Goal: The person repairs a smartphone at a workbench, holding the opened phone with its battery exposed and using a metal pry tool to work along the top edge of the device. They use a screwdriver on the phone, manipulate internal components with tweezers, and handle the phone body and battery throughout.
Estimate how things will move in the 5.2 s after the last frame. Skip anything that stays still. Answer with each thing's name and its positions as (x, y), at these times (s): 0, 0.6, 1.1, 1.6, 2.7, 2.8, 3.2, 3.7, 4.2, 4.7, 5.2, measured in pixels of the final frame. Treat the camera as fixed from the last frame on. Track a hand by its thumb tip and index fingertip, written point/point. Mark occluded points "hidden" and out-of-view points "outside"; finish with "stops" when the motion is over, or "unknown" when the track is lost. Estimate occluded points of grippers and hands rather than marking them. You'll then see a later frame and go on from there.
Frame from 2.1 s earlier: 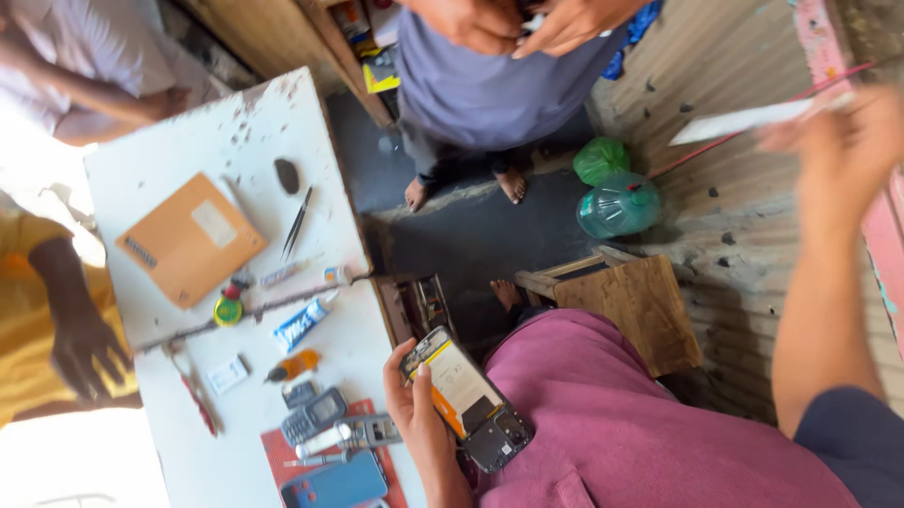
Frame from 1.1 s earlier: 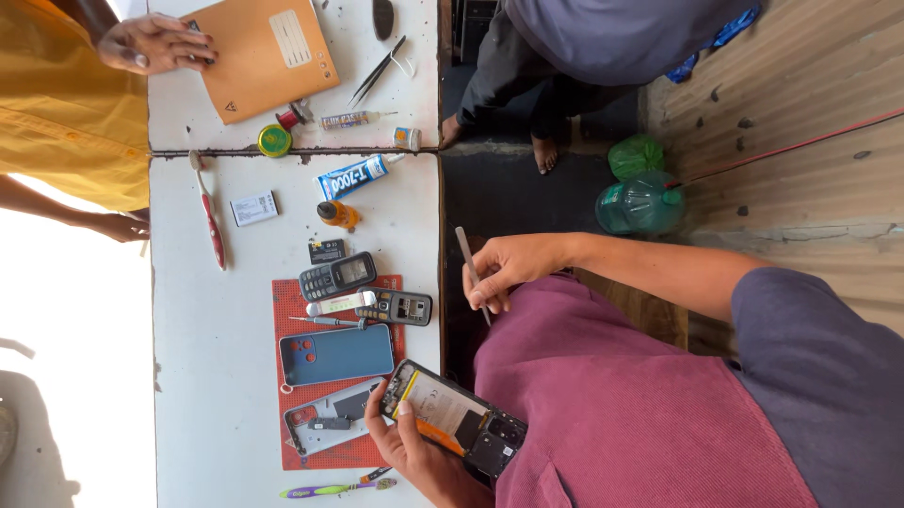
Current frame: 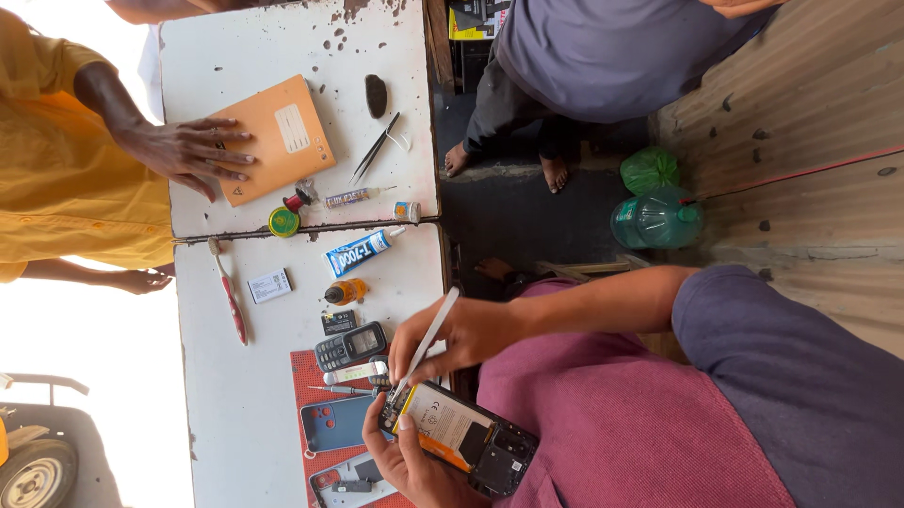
opened black smartphone with exposed battery: (459, 436) (482, 456) (498, 424) (492, 427) (501, 428) (501, 431) (500, 434) (500, 435) (500, 435) (497, 446) (501, 447)
silver metal tweezers: (427, 341) (442, 380) (491, 365) (485, 372) (487, 368) (487, 369) (491, 371) (491, 369) (486, 372) (473, 387) (473, 385)
left hand: (402, 417)/(380, 397) (425, 429)/(399, 405) (464, 416)/(422, 383) (455, 424)/(416, 387) (445, 431)/(428, 388) (444, 431)/(430, 391) (444, 432)/(432, 393) (444, 432)/(433, 393) (445, 435)/(432, 394) (433, 447)/(423, 407) (434, 443)/(425, 405)
right hand: (420, 385)/(401, 378) (430, 422)/(413, 418) (468, 397)/(454, 390) (460, 403)/(446, 402) (474, 412)/(452, 395) (474, 412)/(454, 397) (476, 414)/(457, 401) (478, 415)/(459, 399) (474, 421)/(455, 407) (464, 432)/(446, 423) (469, 429)/(450, 419)

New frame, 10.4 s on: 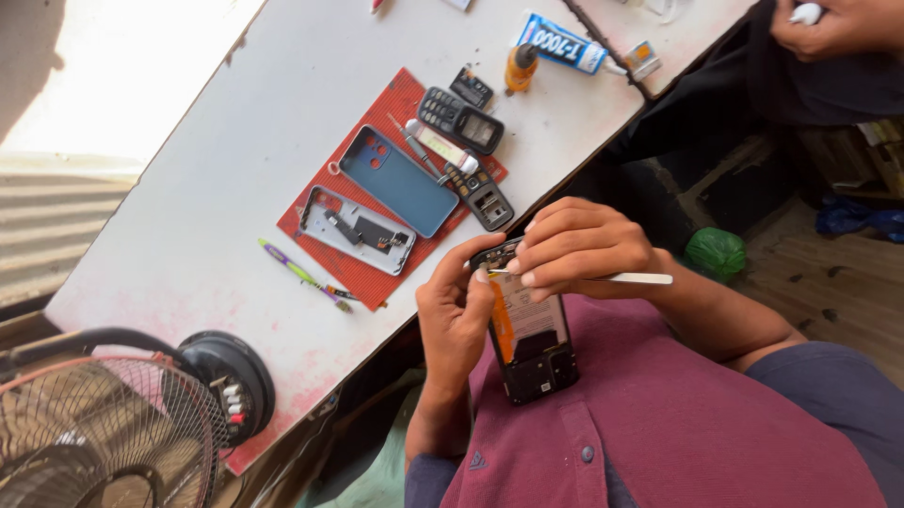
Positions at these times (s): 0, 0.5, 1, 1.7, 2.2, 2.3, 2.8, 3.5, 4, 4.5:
opened black smartphone with exposed battery: (525, 319) (507, 324) (507, 325) (505, 324) (502, 323) (502, 322) (512, 324) (527, 320) stops
silver metal tweezers: (582, 275) (558, 269) (555, 270) (554, 267) (550, 274) (552, 273) (570, 266) (588, 270) (590, 268) (594, 267)
left hand: (482, 275)/(495, 241) (464, 273)/(471, 241) (463, 270)/(468, 239) (460, 273)/(468, 239) (458, 272)/(467, 240) (456, 272)/(465, 240) (469, 275)/(479, 242) (477, 289)/(498, 240) (482, 285)/(501, 239) (484, 283)/(504, 238)
right hand: (531, 298)/(530, 278) (514, 296)/(511, 276) (511, 298)/(509, 280) (511, 296)/(510, 277) (506, 299)/(508, 283) (508, 299)/(508, 282) (521, 295)/(522, 273) (532, 296)/(534, 273) (535, 295)/(537, 271) (540, 295)/(543, 272)

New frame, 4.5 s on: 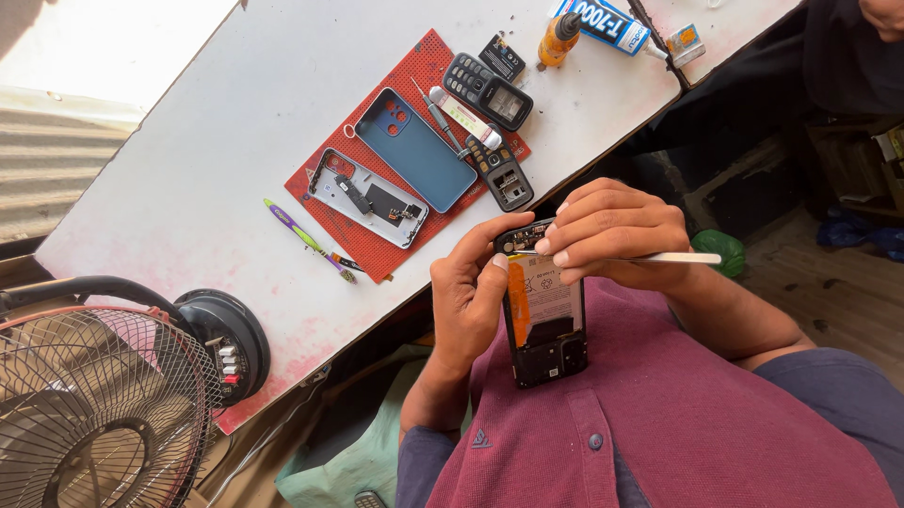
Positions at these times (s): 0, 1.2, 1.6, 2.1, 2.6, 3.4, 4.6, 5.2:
opened black smartphone with exposed battery: (542, 303) (546, 305) (545, 305) (547, 303) (548, 303) (550, 304) (559, 312) (559, 311)
silver metal tweezers: (619, 255) (627, 267) (627, 269) (625, 278) (628, 271) (630, 271) (663, 289) (676, 293)
left hand: (500, 263)/(525, 219) (500, 269)/(530, 222) (503, 267)/(531, 224) (507, 269)/(536, 226) (506, 268)/(536, 224) (504, 273)/(537, 221) (519, 295)/(554, 228) (521, 294)/(556, 234)
right hand: (558, 280)/(564, 256) (562, 288)/(569, 261) (563, 288)/(570, 265) (558, 291)/(567, 272) (564, 294)/(569, 265) (568, 297)/(570, 268) (592, 316)/(593, 284) (599, 320)/(601, 284)

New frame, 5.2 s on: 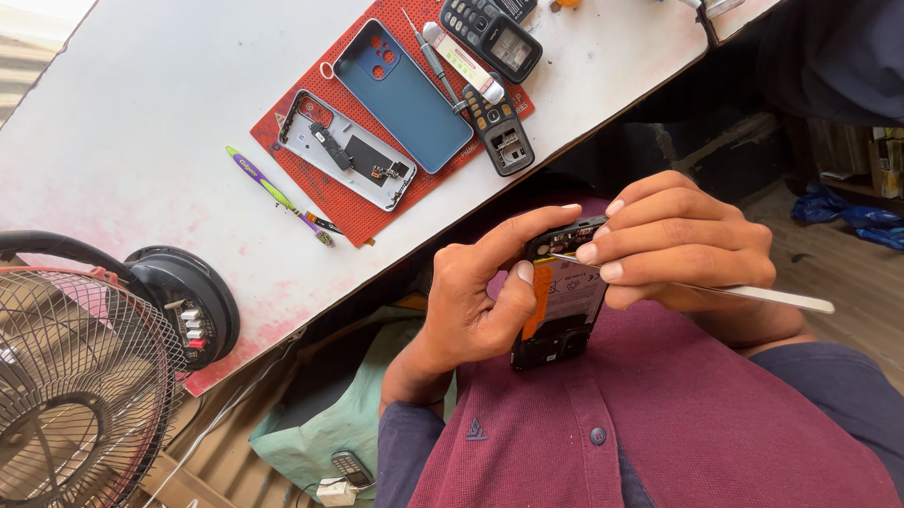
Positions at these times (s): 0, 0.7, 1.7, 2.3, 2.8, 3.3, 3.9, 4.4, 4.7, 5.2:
silver metal tweezers: (692, 282) (656, 305) (669, 286) (658, 281) (659, 272) (653, 269) (645, 263) (652, 258) (660, 236) (667, 242)
left hand: (519, 272)/(564, 209) (527, 260)/(561, 216) (522, 260)/(558, 213) (522, 252)/(554, 206) (514, 253)/(551, 202) (512, 254)/(550, 203) (515, 251)/(551, 200) (518, 248)/(554, 197) (520, 235)/(545, 192) (519, 230)/(545, 192)
right hand: (604, 305)/(610, 267) (580, 303)/(591, 285) (585, 285)/(597, 267) (576, 275)/(584, 263) (569, 270)/(580, 251) (569, 275)/(579, 257) (568, 266)/(577, 253) (576, 269)/(585, 249) (584, 244)/(593, 221) (585, 235)/(597, 224)

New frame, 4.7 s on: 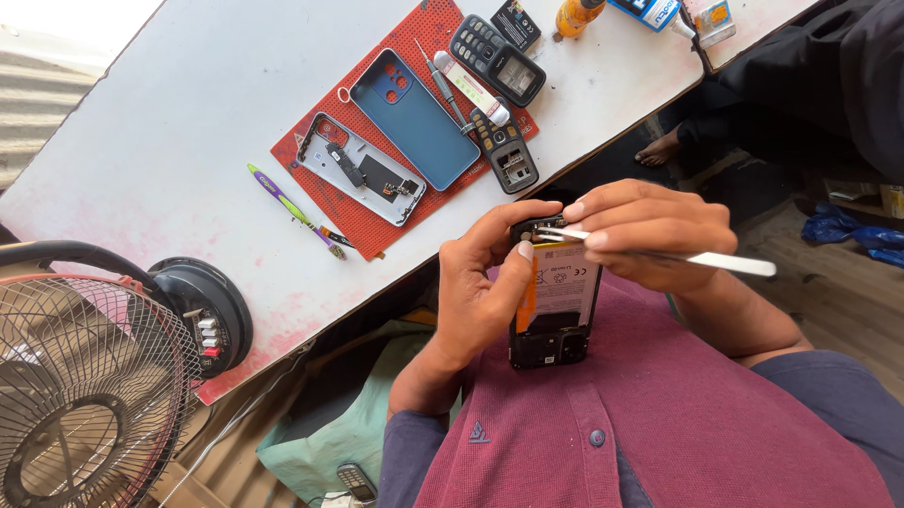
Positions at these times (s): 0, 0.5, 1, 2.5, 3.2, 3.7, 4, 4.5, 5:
silver metal tweezers: (657, 251) (664, 257) (666, 255) (668, 255) (679, 248) (602, 258) (599, 268) (606, 265) (694, 251)
right hand: (585, 259)/(593, 237) (585, 250)/(597, 240) (589, 245)/(599, 238) (592, 254)/(601, 238) (608, 240)/(624, 231) (575, 245)/(566, 242) (577, 252)/(568, 251) (575, 256)/(569, 253) (616, 251)/(616, 219)

